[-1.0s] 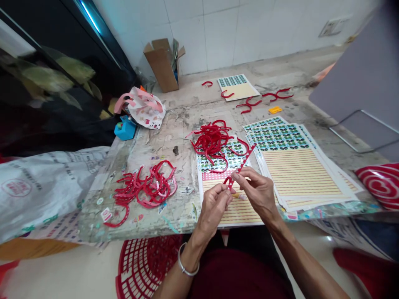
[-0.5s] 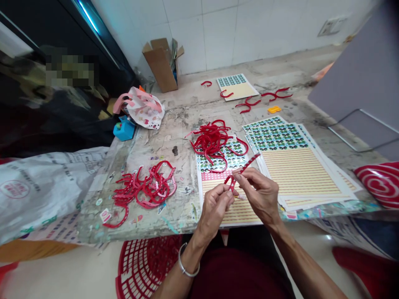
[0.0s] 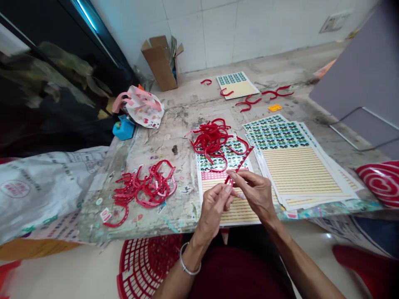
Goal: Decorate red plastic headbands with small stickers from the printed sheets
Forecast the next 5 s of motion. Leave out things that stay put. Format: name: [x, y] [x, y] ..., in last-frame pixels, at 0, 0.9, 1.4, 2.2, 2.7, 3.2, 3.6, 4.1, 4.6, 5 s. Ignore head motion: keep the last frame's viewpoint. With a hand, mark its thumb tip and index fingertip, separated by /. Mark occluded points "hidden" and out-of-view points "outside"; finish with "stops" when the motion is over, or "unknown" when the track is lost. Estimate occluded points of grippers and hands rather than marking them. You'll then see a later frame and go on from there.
pink patterned sticker strip: [241, 164] [231, 184] [237, 180] [233, 184] [233, 183] [233, 187] [232, 188] [232, 186] [228, 186] [226, 186]
left hand: [229, 187]/[237, 196] [232, 191]/[236, 202] [233, 202]/[242, 200] [231, 201]/[236, 199] [229, 197]/[234, 195] [231, 200]/[234, 191] [232, 199]/[233, 191] [231, 196]/[232, 191] [230, 194]/[230, 196] [225, 190]/[226, 199]
right hand: [233, 177]/[230, 176] [231, 189]/[226, 183] [232, 196]/[229, 173] [232, 194]/[230, 172] [234, 191]/[233, 170] [240, 182]/[238, 181] [239, 179]/[240, 183] [238, 178]/[239, 181] [234, 180]/[235, 183] [232, 185]/[231, 184]

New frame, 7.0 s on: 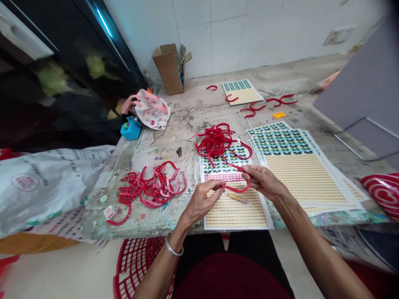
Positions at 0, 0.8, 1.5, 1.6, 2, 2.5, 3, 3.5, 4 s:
red plastic headband: [240, 188] [202, 167] [203, 165] [203, 165] [203, 165] [204, 165] [204, 165] [206, 166] [224, 160]
pink patterned sticker strip: [224, 181] [224, 181] [224, 181] [224, 181] [224, 181] [226, 181] [226, 180] [231, 170] [230, 177]
small yellow-handled knife: [237, 198] [233, 195] hidden hidden hidden [214, 179] [214, 178] [275, 145] [243, 171]
left hand: [222, 190]/[227, 185] [201, 182]/[204, 183] [203, 179]/[205, 178] [203, 179]/[204, 178] [203, 179]/[205, 179] [203, 179]/[205, 179] [204, 180]/[205, 178] [204, 180]/[206, 179] [216, 175]/[221, 177]
right hand: [245, 168]/[241, 175] [232, 195]/[233, 198] [211, 178]/[210, 180] [211, 178]/[210, 180] [207, 182]/[207, 182] [211, 178]/[211, 179] [209, 180]/[210, 180] [288, 129]/[282, 140] [233, 176]/[236, 173]

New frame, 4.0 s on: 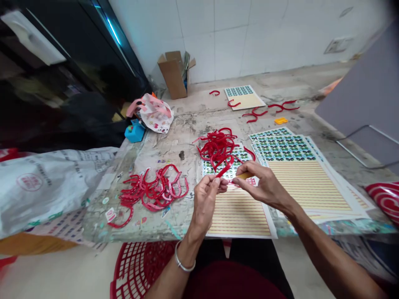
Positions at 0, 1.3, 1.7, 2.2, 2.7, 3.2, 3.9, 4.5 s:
red plastic headband: [227, 165] [228, 170] [227, 180] stops
small yellow-handled knife: [245, 176] [236, 204] stops
left hand: [219, 180]/[223, 182] [222, 188]/[227, 187] [226, 192]/[230, 193] stops
right hand: [235, 181]/[238, 179] [243, 181]/[245, 185] [234, 179]/[235, 182] [234, 180]/[236, 183] [234, 180]/[236, 183] [234, 179]/[236, 182] [234, 180]/[237, 183] [233, 181]/[236, 186]

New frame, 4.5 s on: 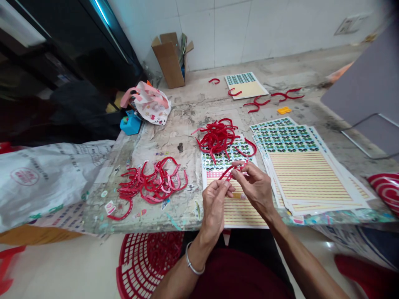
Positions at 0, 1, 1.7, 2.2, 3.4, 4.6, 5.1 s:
red plastic headband: [227, 172] [225, 174] [231, 182] [231, 179] [236, 188] [237, 181] [238, 185]
pink patterned sticker strip: [236, 170] [233, 171] [243, 165] [244, 166] [241, 180] [239, 181] [237, 190]
left hand: [228, 182]/[231, 187] [226, 184]/[229, 190] [235, 185]/[240, 191] [237, 189]/[243, 193] [237, 195]/[241, 198] [233, 198]/[239, 200] [235, 199]/[240, 198]
right hand: [234, 173]/[238, 178] [232, 171]/[232, 166] [233, 182]/[232, 179] [237, 175]/[234, 176] [237, 185]/[233, 185] [233, 193]/[233, 173] [243, 184]/[246, 187]

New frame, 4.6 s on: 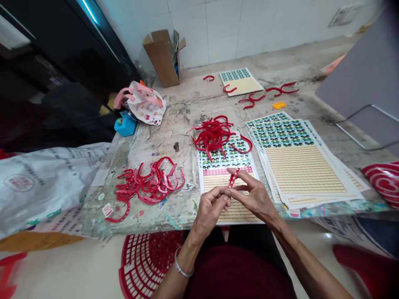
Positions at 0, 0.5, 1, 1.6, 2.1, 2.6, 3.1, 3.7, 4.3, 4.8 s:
red plastic headband: [233, 179] [233, 183] [232, 180] [230, 185] [229, 187] [171, 179] [175, 196] stops
red plastic headband: hidden hidden hidden hidden hidden [210, 153] [227, 156] [236, 150] [221, 155] [200, 159]
pink patterned sticker strip: [234, 178] [233, 188] [232, 185] [233, 184] [229, 187] hidden hidden hidden hidden hidden
left hand: [228, 196]/[234, 197] [231, 196]/[236, 195] [231, 192]/[232, 198] [230, 194]/[231, 204] [225, 197]/[228, 205] [174, 177]/[171, 170] [219, 169]/[223, 168] [218, 167]/[224, 171] [212, 176]/[213, 177] [202, 174]/[202, 174]
right hand: [229, 191]/[229, 170] [239, 181]/[241, 183] [235, 183]/[238, 186] [232, 187]/[231, 176] [235, 175]/[226, 180] [208, 153]/[210, 157] [230, 150]/[229, 149] [252, 165]/[250, 170] [237, 173]/[230, 170] [228, 189]/[226, 190]

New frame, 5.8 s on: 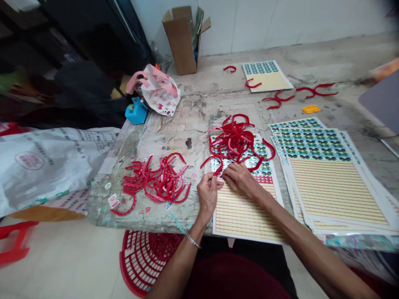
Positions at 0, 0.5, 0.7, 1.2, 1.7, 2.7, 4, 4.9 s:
red plastic headband: [216, 159] [216, 159] [217, 159] [243, 171] [245, 171] [251, 175] [248, 182] [249, 182]
pink patterned sticker strip: [244, 182] [244, 182] [242, 172] [254, 188] [259, 187] [270, 186] [256, 181] [272, 185]
small yellow-handled knife: [229, 175] [228, 175] [267, 157] [277, 188] [284, 188] [262, 208] stops
left hand: [217, 176]/[218, 177] [217, 176]/[218, 177] [218, 176]/[218, 177] [237, 185]/[241, 186] [243, 185]/[247, 188] [249, 194]/[249, 193] [253, 198]/[254, 198] [250, 195]/[254, 205]
right hand: [225, 176]/[225, 178] [223, 177]/[226, 178] [265, 156]/[266, 159] [262, 192]/[265, 188] [260, 196]/[274, 185] [280, 188]/[279, 194] [257, 184]/[257, 189] [259, 189]/[256, 187]

